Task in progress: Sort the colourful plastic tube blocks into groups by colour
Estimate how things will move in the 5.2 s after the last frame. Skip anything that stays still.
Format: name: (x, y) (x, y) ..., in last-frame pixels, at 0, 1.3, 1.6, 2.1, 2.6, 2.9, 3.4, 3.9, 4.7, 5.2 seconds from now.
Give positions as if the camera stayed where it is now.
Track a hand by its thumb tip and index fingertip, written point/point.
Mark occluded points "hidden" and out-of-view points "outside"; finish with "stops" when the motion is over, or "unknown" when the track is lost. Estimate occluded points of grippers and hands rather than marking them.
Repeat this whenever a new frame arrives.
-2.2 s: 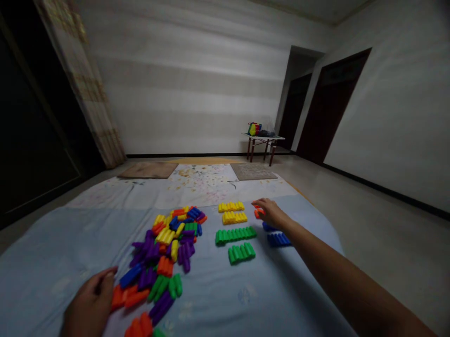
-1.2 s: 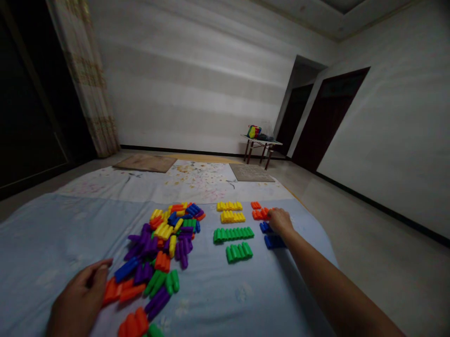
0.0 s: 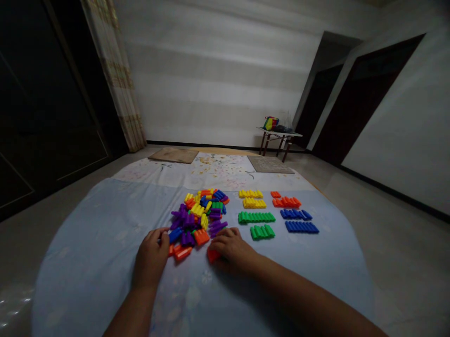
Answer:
orange tube block: (213, 254) (251, 231) (274, 200) (276, 199) stops
green two-tube block: (225, 233) (225, 233) (225, 233) (225, 233) (225, 233) (225, 231) (235, 228) (257, 246) (255, 246) (257, 239)
left hand: (167, 234)/(170, 231) (222, 231)/(220, 225) (220, 234)/(219, 229) (220, 232)/(220, 228) (222, 233)/(223, 229) (229, 236)/(227, 228) (242, 234)/(238, 227) (256, 256)/(258, 244) (252, 258)/(253, 238) (253, 247)/(251, 232)
right hand: (213, 265)/(207, 253) (257, 240)/(251, 219) (278, 206)/(273, 195) (282, 201)/(274, 194) (269, 237)/(262, 235) (271, 236)/(265, 236) (282, 224)/(275, 224) (281, 224)/(275, 225) (281, 224)/(275, 225) (283, 222)/(277, 222)

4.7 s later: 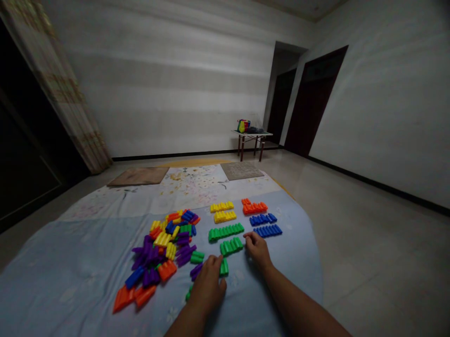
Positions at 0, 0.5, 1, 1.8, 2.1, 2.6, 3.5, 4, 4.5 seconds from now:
green two-tube block: (224, 268) (225, 260) (223, 227) stops
green two-tube block: (198, 256) (198, 256) (198, 256) (198, 256) (201, 256) (204, 252) hidden hidden (214, 233)
left hand: (220, 282)/(223, 258) (221, 270)/(220, 253) (220, 235)/(221, 224) (201, 237)/(198, 232) (194, 261)/(205, 251) (206, 259)/(201, 251) (233, 230)/(228, 223) (230, 233)/(224, 221) (216, 239)/(213, 227)

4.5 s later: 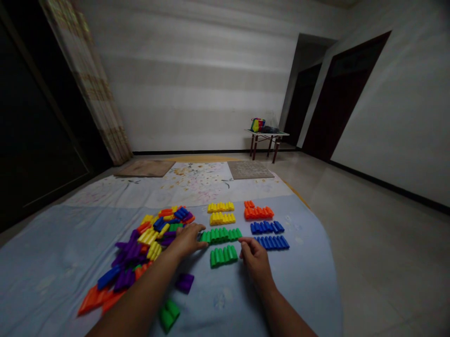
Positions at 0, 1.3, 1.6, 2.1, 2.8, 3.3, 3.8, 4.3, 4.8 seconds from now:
purple two-tube block: (184, 283) (193, 283) (190, 286) (190, 288) (194, 289) (217, 284) (222, 290) (219, 291) (224, 289)
left hand: (206, 245)/(206, 230) (196, 289)/(196, 261) (194, 289)/(198, 271) (195, 291)/(199, 272) (196, 294)/(197, 273) (218, 296)/(220, 275) (223, 319)/(227, 289) (222, 336)/(226, 301) (225, 302)/(226, 283)
right hand: (242, 242)/(239, 242) (242, 246)/(239, 244) (244, 246)/(240, 244) (243, 243)/(240, 242) (259, 252)/(256, 250) (252, 249)/(249, 248) (253, 258)/(248, 256) (255, 249)/(251, 249) (245, 251)/(242, 249)

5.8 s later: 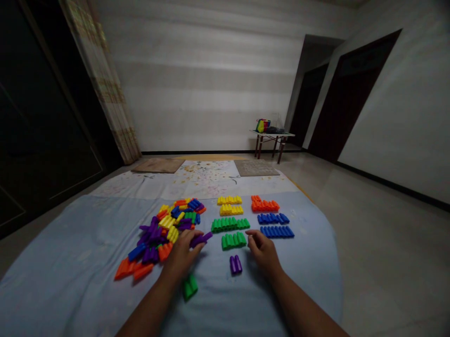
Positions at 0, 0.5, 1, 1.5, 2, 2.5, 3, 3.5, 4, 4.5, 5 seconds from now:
green two-tube block: (190, 286) (190, 286) (190, 286) (190, 286) (190, 286) (190, 286) (190, 286) (190, 286) (190, 286) (197, 273) (203, 264)
purple three-tube block: (198, 241) (216, 253) (203, 245) (209, 262) (214, 261) (222, 267) stops
purple single tube block: (207, 236) (225, 254) (248, 242) (250, 256) (249, 256) (248, 255) (243, 261) stops
left hand: (204, 243)/(204, 237) (222, 260)/(222, 250) (203, 251)/(205, 245) (211, 261)/(204, 248) (211, 273)/(217, 249) (220, 278)/(224, 252) (222, 274)/(227, 251) (182, 272)/(180, 254) (194, 296)/(196, 278) (197, 285)/(203, 259) (205, 272)/(207, 257)
right hand: (249, 238)/(245, 235) (232, 255)/(227, 248) (248, 245)/(245, 240) (252, 249)/(251, 249) (255, 241)/(254, 245) (249, 258)/(247, 253) (243, 263)/(241, 258) (247, 262)/(243, 256) (253, 242)/(251, 245) stops

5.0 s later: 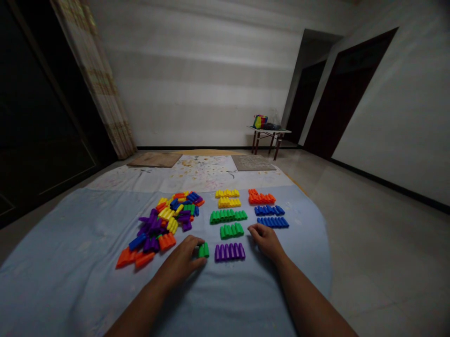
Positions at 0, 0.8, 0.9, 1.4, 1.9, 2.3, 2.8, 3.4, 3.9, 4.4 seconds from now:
green two-tube block: (203, 251) (207, 237) (207, 235) (228, 209) (237, 211) stops
purple tube block: hidden hidden hidden hidden hidden hidden hidden (185, 247) (210, 262) (229, 278)
left hand: (204, 259)/(206, 246) (205, 244)/(205, 233) (207, 242)/(206, 232) (229, 214)/(226, 205) (237, 217)/(236, 208) (214, 212)/(212, 204) (191, 220)/(191, 216) (191, 251)/(189, 243) (209, 269)/(215, 251) (225, 293)/(236, 269)

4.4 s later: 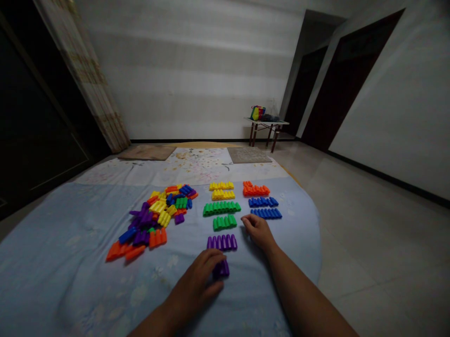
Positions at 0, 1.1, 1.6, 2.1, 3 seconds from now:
left hand: (216, 283)/(227, 261) (215, 222)/(213, 219) (209, 228)/(207, 225) (209, 247)/(208, 235) (192, 232)/(192, 232)
right hand: (244, 219)/(241, 223) (237, 224)/(231, 220) (237, 227)/(237, 231) (232, 242)/(232, 239) (220, 278)/(215, 254)

